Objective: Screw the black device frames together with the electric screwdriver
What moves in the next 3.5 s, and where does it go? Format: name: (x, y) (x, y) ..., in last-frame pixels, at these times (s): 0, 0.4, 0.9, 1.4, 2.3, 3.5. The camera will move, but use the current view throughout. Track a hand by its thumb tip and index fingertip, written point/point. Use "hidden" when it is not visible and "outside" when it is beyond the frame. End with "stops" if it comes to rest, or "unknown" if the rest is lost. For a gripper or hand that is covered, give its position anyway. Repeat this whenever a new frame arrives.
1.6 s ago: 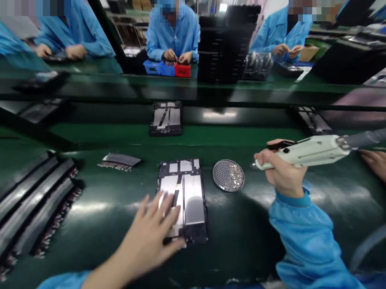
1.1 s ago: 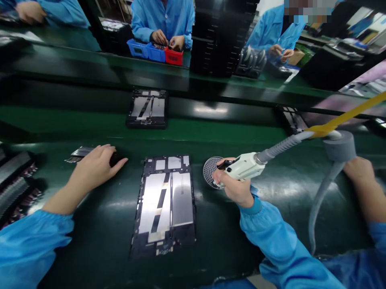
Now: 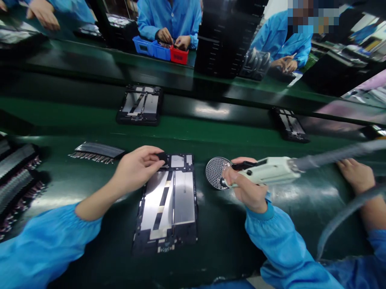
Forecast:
white electric screwdriver: (265, 172) (287, 170) (293, 170) (282, 168) (215, 161) (244, 172)
small black component with wires: (162, 157) (188, 158) hidden hidden hidden hidden
left hand: (164, 161)/(163, 153) (187, 158)/(190, 157) (191, 167)/(193, 164) (193, 187)/(195, 174) (201, 201)/(201, 187) (198, 201)/(199, 188)
right hand: (232, 173)/(234, 163) (245, 169)/(251, 161) (251, 168)/(257, 158) (243, 166)/(245, 152) (197, 165)/(196, 157) (220, 173)/(221, 164)

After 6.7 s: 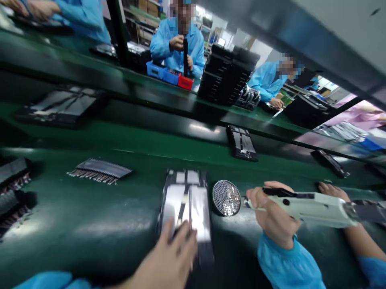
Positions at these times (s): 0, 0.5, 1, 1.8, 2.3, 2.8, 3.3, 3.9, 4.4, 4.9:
white electric screwdriver: (305, 207) (275, 169) (281, 166) (273, 194) (265, 192) (264, 192) (295, 195) (284, 190) (260, 199) (247, 195)
black device frame with silver panels: (185, 215) (162, 125) stops
black device frame with silver panels: (242, 142) (260, 141) (245, 140) (183, 270) stops
small black component with wires: hidden hidden hidden hidden hidden (137, 175) (193, 183) (199, 191) (206, 212) hidden
left hand: (186, 259)/(199, 242) (223, 152)/(225, 141) (211, 144)/(221, 138) (142, 178)/(136, 169) (141, 177)/(130, 180) (137, 181)/(136, 178) (194, 186)/(194, 182) (201, 197)/(202, 188) (209, 232)/(207, 208) (211, 230)/(207, 206)
right hand: (260, 197)/(268, 187) (262, 171)/(266, 163) (272, 167)/(273, 165) (246, 191)/(249, 185) (240, 193)/(243, 186) (238, 192)/(242, 187) (259, 192)/(264, 181) (250, 188)/(254, 180) (227, 196)/(229, 187) (219, 196)/(220, 187)

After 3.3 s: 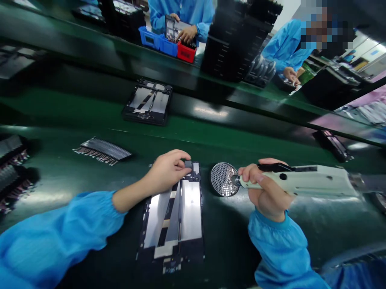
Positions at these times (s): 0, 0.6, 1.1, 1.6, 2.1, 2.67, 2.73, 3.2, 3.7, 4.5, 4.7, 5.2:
white electric screwdriver: (299, 181) (286, 174) (243, 180) (224, 174) (223, 173) (262, 173) (260, 172) (258, 171) (263, 178) (206, 189) (203, 189) (200, 192)
small black component with wires: (188, 165) (196, 172) (195, 190) hidden hidden hidden hidden hidden hidden hidden hidden hidden
left hand: (189, 167)/(190, 163) (197, 178)/(199, 169) (203, 210)/(203, 188) (205, 209)/(203, 186) (204, 208)/(202, 187) (202, 206)/(207, 192) (201, 206)/(206, 193) (201, 208)/(206, 192) (200, 208)/(199, 183) (202, 209)/(200, 183) stops
right hand: (257, 175)/(264, 164) (247, 171)/(253, 163) (220, 178)/(223, 169) (212, 178)/(213, 169) (209, 177)/(211, 174) (243, 176)/(245, 166) (241, 175)/(244, 166) (238, 174)/(242, 167) (242, 177)/(244, 167) (204, 193)/(203, 181) (203, 192)/(201, 180) (200, 194)/(200, 188)

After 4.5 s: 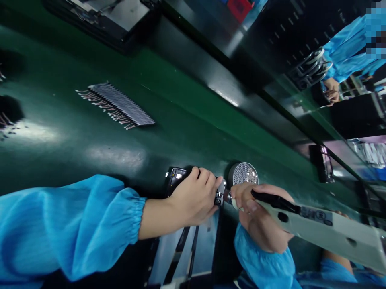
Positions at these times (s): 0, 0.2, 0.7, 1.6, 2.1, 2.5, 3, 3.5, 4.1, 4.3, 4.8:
white electric screwdriver: (314, 227) (310, 226) (302, 228) (323, 247) (350, 216) (334, 201) (333, 195) stops
black device frame with silver panels: (187, 233) (187, 233) (187, 233) (188, 236) (218, 84) (200, 71) stops
round perforated screw tray: (244, 179) (244, 179) (244, 179) (244, 179) (244, 179) (244, 182) (217, 188) (179, 188) (169, 182) (174, 191) (178, 188)
left hand: (218, 204)/(220, 176) (218, 205)/(220, 176) (218, 205)/(220, 177) outside/(197, 280) (208, 116)/(215, 104) (230, 183)/(245, 151) (200, 201)/(226, 166) (143, 170)/(155, 140) (139, 162)/(152, 151) (149, 180)/(161, 168) (184, 195)/(191, 166)
right hand: (251, 202)/(261, 192) (250, 202)/(261, 191) (244, 201)/(253, 199) (249, 201)/(260, 193) (312, 194)/(323, 187) (302, 185)/(311, 187) (229, 205)/(260, 193) (176, 212)/(195, 160) (163, 211)/(183, 157) (167, 221)/(194, 163) (195, 160)/(174, 144)

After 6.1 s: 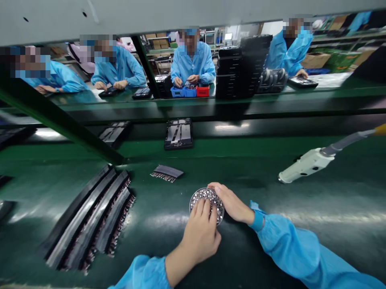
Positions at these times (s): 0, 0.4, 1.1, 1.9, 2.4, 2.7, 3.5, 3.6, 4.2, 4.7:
left hand: (217, 226)/(216, 204) (222, 218)/(213, 192) (225, 224)/(222, 203) (224, 222)/(214, 196) (220, 224)/(217, 200) (220, 218)/(212, 191) (220, 220)/(214, 192) (218, 220)/(212, 190) (227, 219)/(217, 193) (227, 220)/(212, 195)

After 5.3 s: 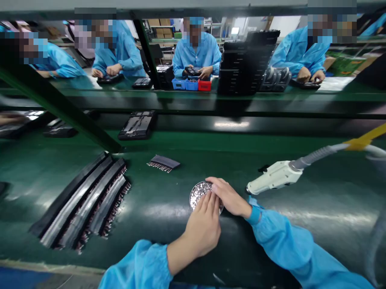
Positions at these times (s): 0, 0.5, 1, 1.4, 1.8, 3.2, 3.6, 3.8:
left hand: (219, 218)/(216, 196) (221, 218)/(214, 193) (221, 214)/(217, 190) (221, 215)/(220, 192) (223, 214)/(221, 193) (220, 215)/(218, 193) (218, 220)/(220, 199) (218, 216)/(214, 189)
right hand: (210, 183)/(203, 181) (206, 183)/(198, 182) (211, 176)/(203, 177) (213, 177)/(204, 179) (212, 174)/(205, 178) (212, 176)/(206, 178) (219, 182)/(212, 183) (217, 181)/(209, 181)

